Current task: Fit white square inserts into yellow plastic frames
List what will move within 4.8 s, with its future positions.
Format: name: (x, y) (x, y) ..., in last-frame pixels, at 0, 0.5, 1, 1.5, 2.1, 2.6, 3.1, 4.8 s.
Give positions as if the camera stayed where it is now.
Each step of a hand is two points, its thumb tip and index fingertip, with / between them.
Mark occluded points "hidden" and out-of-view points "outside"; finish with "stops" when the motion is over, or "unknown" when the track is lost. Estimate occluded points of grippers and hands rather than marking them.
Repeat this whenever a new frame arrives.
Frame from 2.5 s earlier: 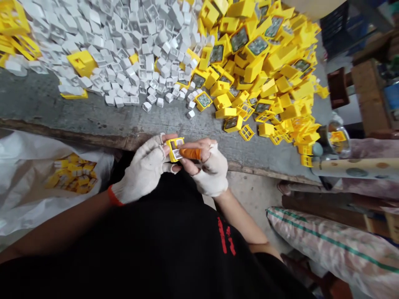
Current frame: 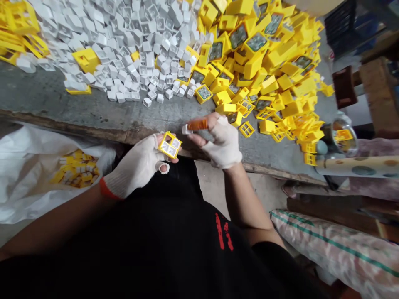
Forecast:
yellow four-slot frame: (170, 145) (184, 158) (182, 151) (176, 150) (173, 143) (175, 146) hidden hidden
yellow four-slot frame: (247, 130) (247, 130) (247, 130) (247, 130) (247, 130) (247, 130) (247, 130) (203, 144)
yellow box housing: (234, 119) (231, 130) (228, 139) (207, 134) (195, 129) (188, 145) (182, 148) hidden
left hand: (166, 134)/(171, 139) (186, 149)/(185, 153) (186, 147)/(179, 146) (176, 141)/(175, 141) (170, 134)/(170, 135) (177, 141)/(184, 131) (184, 158)/(181, 141) (167, 149)/(170, 146)
right hand: (183, 133)/(180, 129) (212, 139)/(208, 125) (218, 143)/(220, 130) (210, 132)/(219, 124) (191, 139)/(194, 121) (185, 157)/(188, 134) (185, 158)/(183, 137) (189, 156)/(195, 130)

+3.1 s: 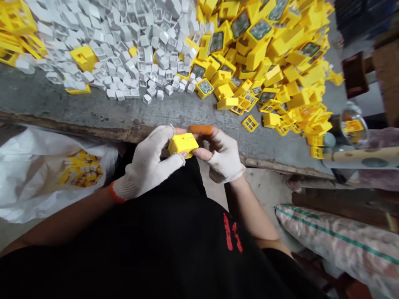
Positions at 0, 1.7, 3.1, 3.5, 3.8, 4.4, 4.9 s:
yellow four-slot frame: (250, 124) (198, 141) (159, 125) (160, 126) (158, 128) (170, 128) (174, 134)
white square insert: hidden hidden hidden hidden (183, 98) (193, 109) (181, 136)
left hand: (186, 155)/(183, 137) (169, 146)/(172, 142) (151, 117)/(159, 121) (154, 116)/(160, 122) (151, 118)/(159, 124) (165, 118)/(171, 121) (171, 126)/(172, 123)
right hand: (187, 154)/(185, 133) (192, 152)/(197, 126) (186, 93)/(181, 87) (184, 106)/(182, 105) (197, 101)/(191, 95) (187, 113)/(189, 108) (183, 143)/(179, 140)

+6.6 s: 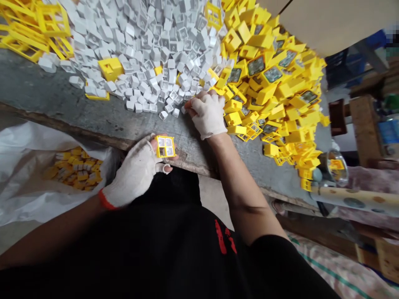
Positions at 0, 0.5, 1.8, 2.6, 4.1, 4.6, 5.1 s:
yellow four-slot frame: (165, 147) (167, 146) (185, 162) (196, 166) hidden hidden hidden
yellow box housing: hidden hidden (218, 116) (223, 177) hidden hidden hidden
white square insert: (184, 110) (182, 119) hidden hidden hidden hidden hidden
left hand: (161, 138)/(158, 139) (163, 136)/(159, 139) (183, 154)/(179, 151) (197, 159)/(199, 154) unknown
right hand: (187, 108)/(184, 106) (184, 118)/(181, 117) (206, 122)/(211, 104) (207, 172)/(206, 146) unknown

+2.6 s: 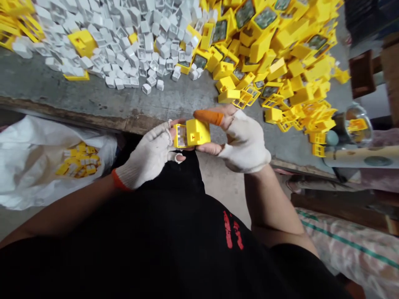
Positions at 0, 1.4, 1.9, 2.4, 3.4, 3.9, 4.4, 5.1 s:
yellow four-slot frame: hidden (241, 97) (241, 97) (247, 97) (141, 119) (160, 123) (128, 123) (134, 125)
white square insert: hidden hidden hidden hidden (164, 93) (160, 116) (123, 119) (130, 121)

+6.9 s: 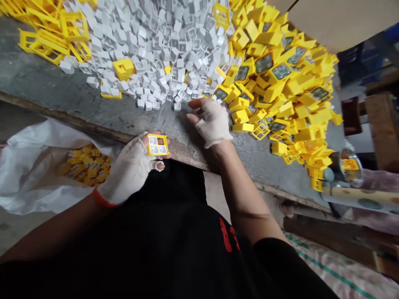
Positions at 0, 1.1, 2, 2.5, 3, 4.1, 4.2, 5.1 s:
yellow four-slot frame: (158, 145) (202, 160) (204, 161) (206, 166) hidden hidden hidden hidden
yellow box housing: (243, 127) (242, 124) (224, 159) (221, 169) (207, 168) hidden hidden hidden
white square insert: (153, 140) (201, 155) hidden hidden hidden hidden hidden hidden
white square insert: (161, 149) (204, 166) hidden hidden hidden hidden hidden hidden
white square insert: (177, 106) (194, 153) hidden hidden hidden hidden hidden hidden
left hand: (152, 131)/(156, 136) (206, 152)/(198, 153) (204, 150)/(205, 147) (215, 159)/(213, 154) (206, 176)/(204, 157) unknown
right hand: (183, 117)/(182, 110) (240, 124)/(240, 117) (214, 169)/(215, 140) (215, 186)/(212, 151) (201, 181)/(203, 152) unknown

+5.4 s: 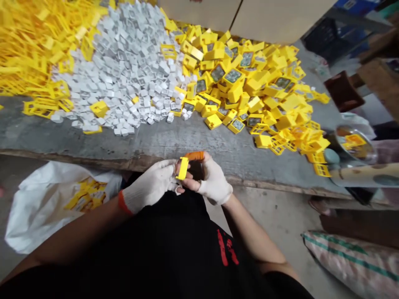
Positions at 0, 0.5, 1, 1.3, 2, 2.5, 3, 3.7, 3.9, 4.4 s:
yellow four-slot frame: (183, 168) (143, 211) (145, 178) (170, 178) (153, 158) (168, 161) (172, 171) (164, 157) (166, 159) (174, 177)
white square insert: hidden hidden (181, 159) (179, 170) (159, 156) (171, 156) (170, 155) (168, 154) (171, 155) hidden
white square insert: hidden hidden hidden hidden hidden (195, 148) (183, 169) (170, 161) (172, 163) (179, 181)
white square insert: hidden hidden hidden hidden hidden (194, 128) (194, 128) (192, 134) (191, 136) (176, 170)
left hand: (189, 165)/(185, 169) (142, 206)/(143, 209) (150, 174)/(149, 168) (167, 168)/(172, 164) (151, 150)/(153, 153) (168, 153)/(166, 153) (179, 167)/(175, 159) (163, 149)/(160, 152) (165, 150)/(164, 154) (174, 160)/(180, 169)
right hand: (174, 183)/(179, 161) (173, 126)/(172, 118) (180, 162)/(179, 157) (178, 174)/(176, 172) (185, 119)/(184, 114) (193, 154)/(194, 146) (182, 176)/(182, 171) (200, 128)/(193, 125) (186, 139)/(183, 135) (178, 174)/(175, 168)

